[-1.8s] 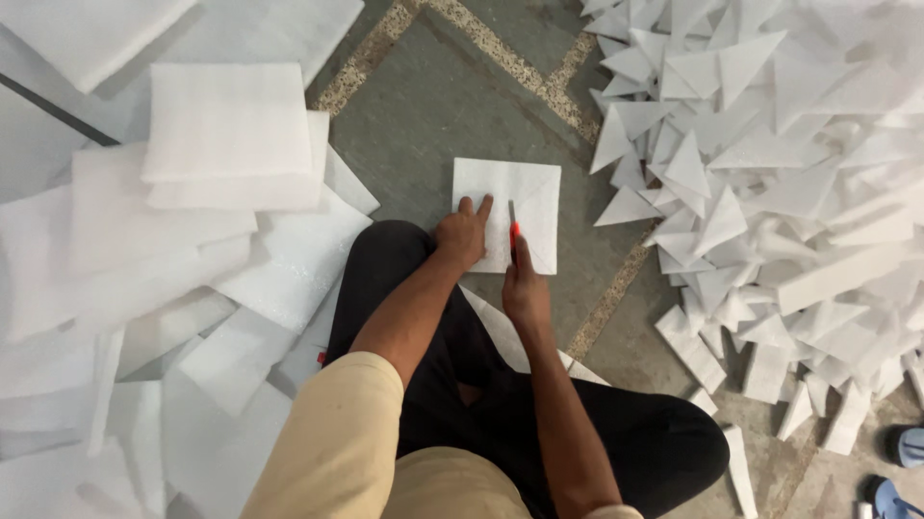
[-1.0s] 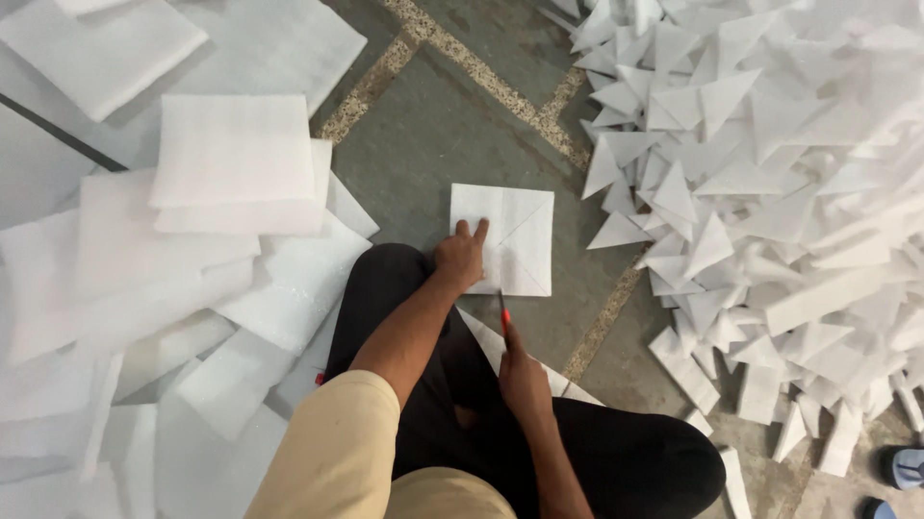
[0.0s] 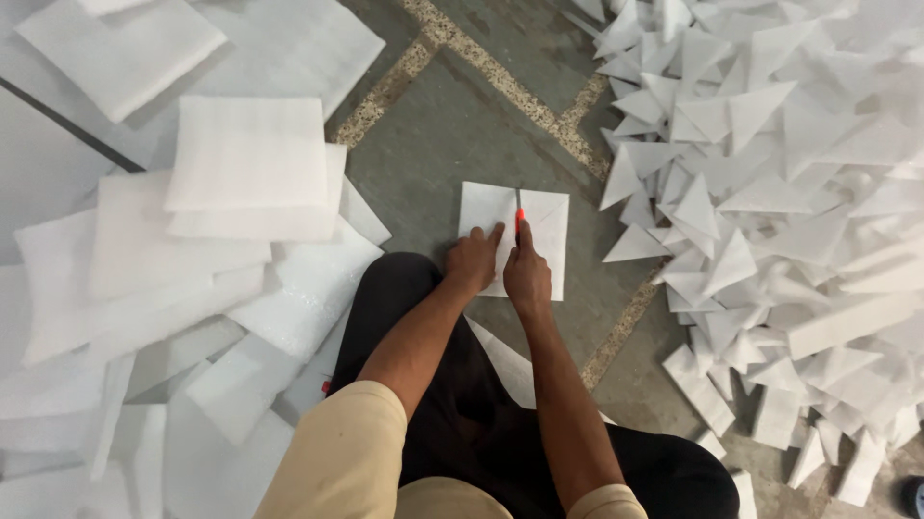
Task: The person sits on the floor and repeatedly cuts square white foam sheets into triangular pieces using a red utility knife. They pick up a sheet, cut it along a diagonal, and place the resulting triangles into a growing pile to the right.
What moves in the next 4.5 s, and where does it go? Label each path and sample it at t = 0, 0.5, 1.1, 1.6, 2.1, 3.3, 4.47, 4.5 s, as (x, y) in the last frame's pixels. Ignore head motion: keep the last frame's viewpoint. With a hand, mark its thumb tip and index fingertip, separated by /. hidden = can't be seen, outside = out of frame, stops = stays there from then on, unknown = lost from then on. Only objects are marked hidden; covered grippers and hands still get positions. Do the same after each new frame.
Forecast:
red utility knife: (520, 216) (516, 319) (596, 314) (588, 312) (567, 312) (648, 363) (619, 343) (614, 342)
square white foam sheet: (514, 241) (514, 240) (547, 277) (552, 299) (543, 306) (511, 308) hidden hidden
left hand: (493, 272)/(500, 224) (495, 272)/(501, 221) (513, 267)/(499, 227) (552, 291)/(545, 255) (535, 297)/(539, 280) (524, 325)/(515, 280) (419, 185)/(396, 122) (389, 191)/(361, 126)
right hand: (514, 249)/(525, 219) (516, 355)/(523, 322) (574, 329)/(578, 321) (571, 316)/(563, 315) (549, 324)/(546, 319) (607, 368)/(616, 373) (596, 358)/(597, 351) (593, 357)/(594, 351)

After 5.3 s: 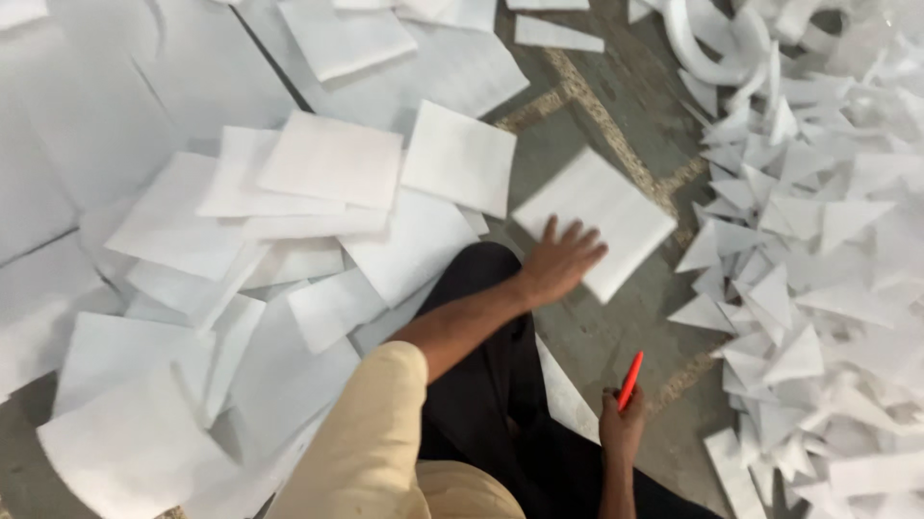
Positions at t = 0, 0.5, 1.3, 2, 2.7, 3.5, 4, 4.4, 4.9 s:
red utility knife: (631, 378) (589, 325) (590, 234) (568, 345) (595, 228) (569, 354) (595, 253) (571, 324) (569, 342)
square white foam sheet: (593, 223) (580, 271) (577, 265) (582, 265) (582, 267) stops
left hand: (573, 262)/(595, 242) (543, 288)/(563, 252) (551, 275)/(563, 250) (552, 288)/(560, 270) (549, 303)/(567, 253) (556, 306)/(563, 259) (553, 307)/(568, 255) (553, 307)/(569, 254) (555, 288)/(563, 273)
right hand: (606, 391)/(624, 380) (575, 356)/(599, 331) (584, 264)/(593, 242) (560, 382)/(578, 352) (588, 253)/(600, 229) (559, 387)/(575, 359) (584, 279)/(599, 256) (565, 349)/(577, 326) (558, 374)/(578, 349)

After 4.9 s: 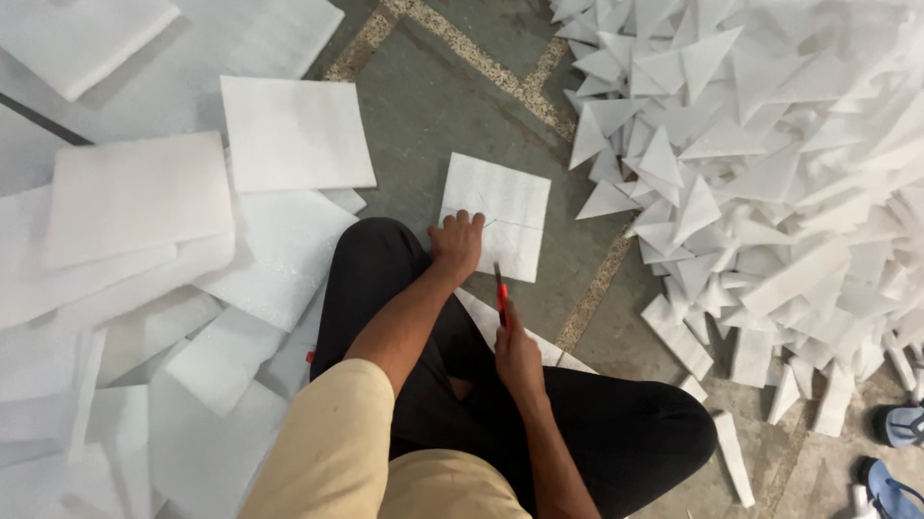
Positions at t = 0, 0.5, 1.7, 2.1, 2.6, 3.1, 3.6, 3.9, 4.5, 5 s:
red utility knife: (501, 294) (503, 196) (576, 269) (566, 273) (548, 290) (540, 310) (559, 313) (585, 298) (561, 293) (545, 293)
square white foam sheet: (494, 218) (495, 222) (518, 257) (539, 256) (515, 282) (521, 316) (522, 345) (530, 347) hidden hidden
square white foam sheet: (296, 134) (296, 134) (296, 134) (296, 134) (296, 134) (296, 134) (296, 134) (296, 134) (296, 134) (326, 128)
left hand: (472, 241)/(475, 222) (474, 228)/(481, 199) (493, 239)/(472, 199) (551, 260)/(536, 231) (510, 250)/(502, 232) (510, 335)/(519, 298) (529, 342)/(530, 293) (589, 342)/(615, 291) (546, 190)/(554, 134) (368, 172)/(364, 160)
right hand: (501, 330)/(512, 297) (499, 228)/(509, 198) (557, 281)/(553, 281) (550, 281)/(543, 273) (522, 306)/(531, 296) (517, 342)/(530, 307) (555, 327)/(570, 313) (572, 306)/(571, 300) (545, 309)/(562, 300) (536, 312)/(551, 296)

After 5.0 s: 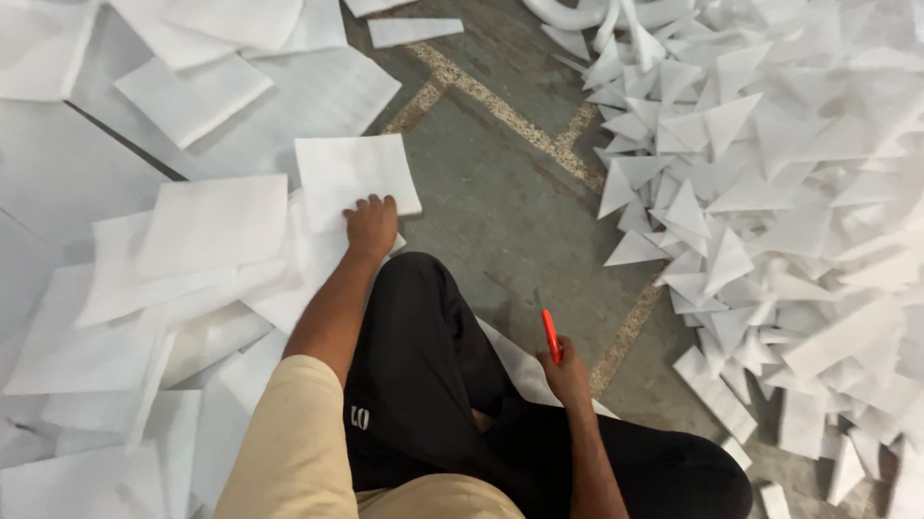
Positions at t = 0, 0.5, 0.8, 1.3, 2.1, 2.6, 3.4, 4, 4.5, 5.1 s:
red utility knife: (550, 333) (565, 328) (528, 307) (500, 219) (502, 356) (510, 256) (508, 310) (514, 266) (513, 244) (504, 333)
square white foam sheet: (357, 179) (498, 247) (493, 250) (493, 253) (494, 251) (500, 249) (499, 248) (504, 246) (504, 249) (493, 242)
left hand: (387, 215)/(385, 205) (493, 286)/(505, 276) (472, 274)/(476, 232) (479, 261)/(483, 234) (477, 266)/(481, 236) (486, 288)/(492, 239) (491, 292)/(493, 241) (491, 291)/(493, 242) (490, 289)/(495, 243) (487, 271)/(490, 255)
right hand: (540, 351)/(556, 338) (554, 347)/(568, 326) (525, 340)/(541, 310) (499, 252)/(506, 222) (508, 386)/(512, 355) (508, 286)/(518, 258) (511, 338)/(516, 313) (511, 295)/(521, 268) (511, 273)/(518, 249) (505, 368)/(516, 337)

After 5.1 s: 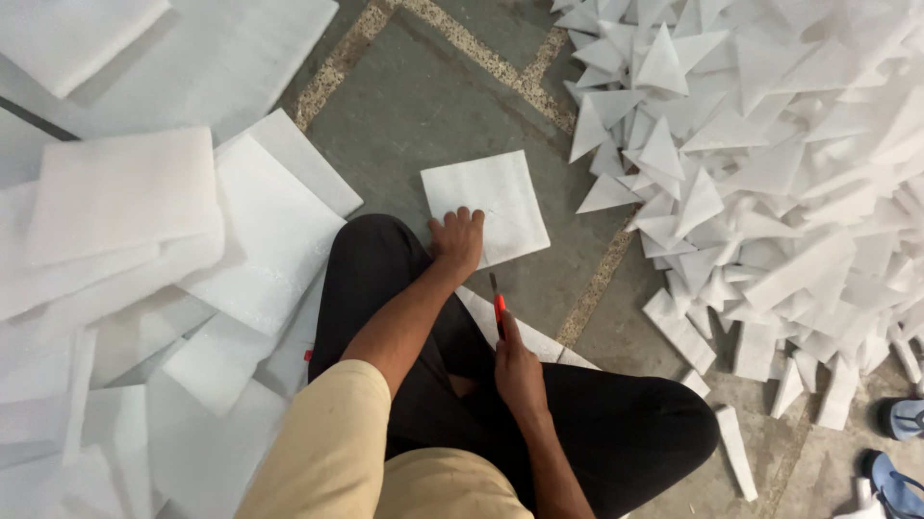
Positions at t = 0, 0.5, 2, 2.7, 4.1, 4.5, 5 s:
red utility knife: (498, 306) (509, 210) (585, 265) (561, 271) (598, 322) (600, 304) (612, 303)
square white foam sheet: (485, 211) (498, 223) (523, 261) (528, 266) (542, 325) (518, 360) hidden
left hand: (473, 235)/(475, 217) (474, 246)/(485, 203) (493, 237)/(480, 208) (522, 257)/(526, 239) (529, 315)/(522, 275) (544, 364)/(551, 328) (712, 268)/(742, 204)
right hand: (501, 343)/(510, 310) (505, 243)/(515, 212) (562, 276)/(558, 277) (539, 284)/(535, 274) (577, 328)/(589, 318) (603, 319)/(586, 317) (605, 306)/(587, 305)

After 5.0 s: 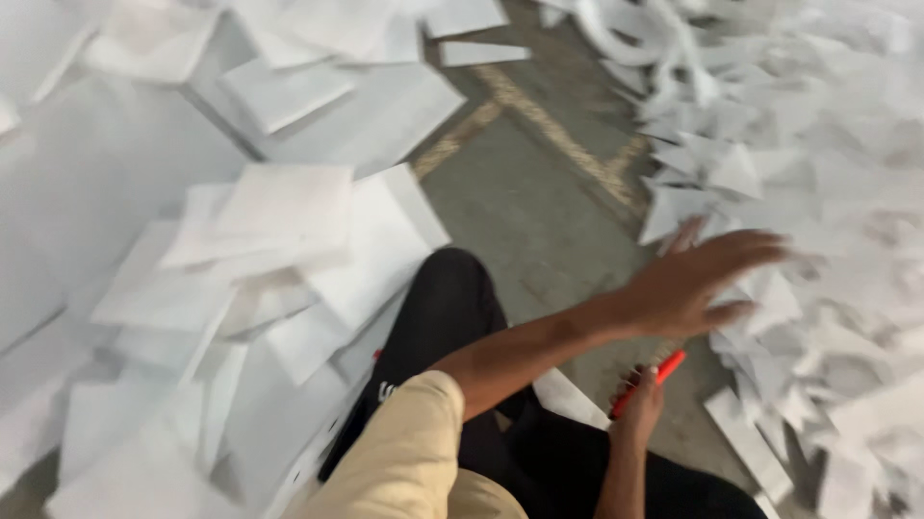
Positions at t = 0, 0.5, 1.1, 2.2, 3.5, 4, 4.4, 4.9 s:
red utility knife: (661, 371) (632, 350) (625, 353) (565, 248) (559, 311) (573, 226) (560, 297) (564, 309)
square white foam sheet: (287, 202) (286, 201) (547, 236) (554, 271) (560, 270) stops
left hand: (744, 309)/(768, 248) (347, 247)/(319, 198) (553, 293)/(573, 272) (531, 280)/(542, 248) (532, 290)/(544, 256) (539, 286)/(550, 252) (537, 292)/(550, 249) (542, 304)/(548, 261)
right hand: (653, 371)/(635, 369) (618, 352)/(606, 354) (601, 370)/(606, 361) (559, 280)/(571, 253) (554, 340)/(567, 315) (569, 252)/(578, 229) (559, 321)/(564, 298) (555, 340)/(571, 313)

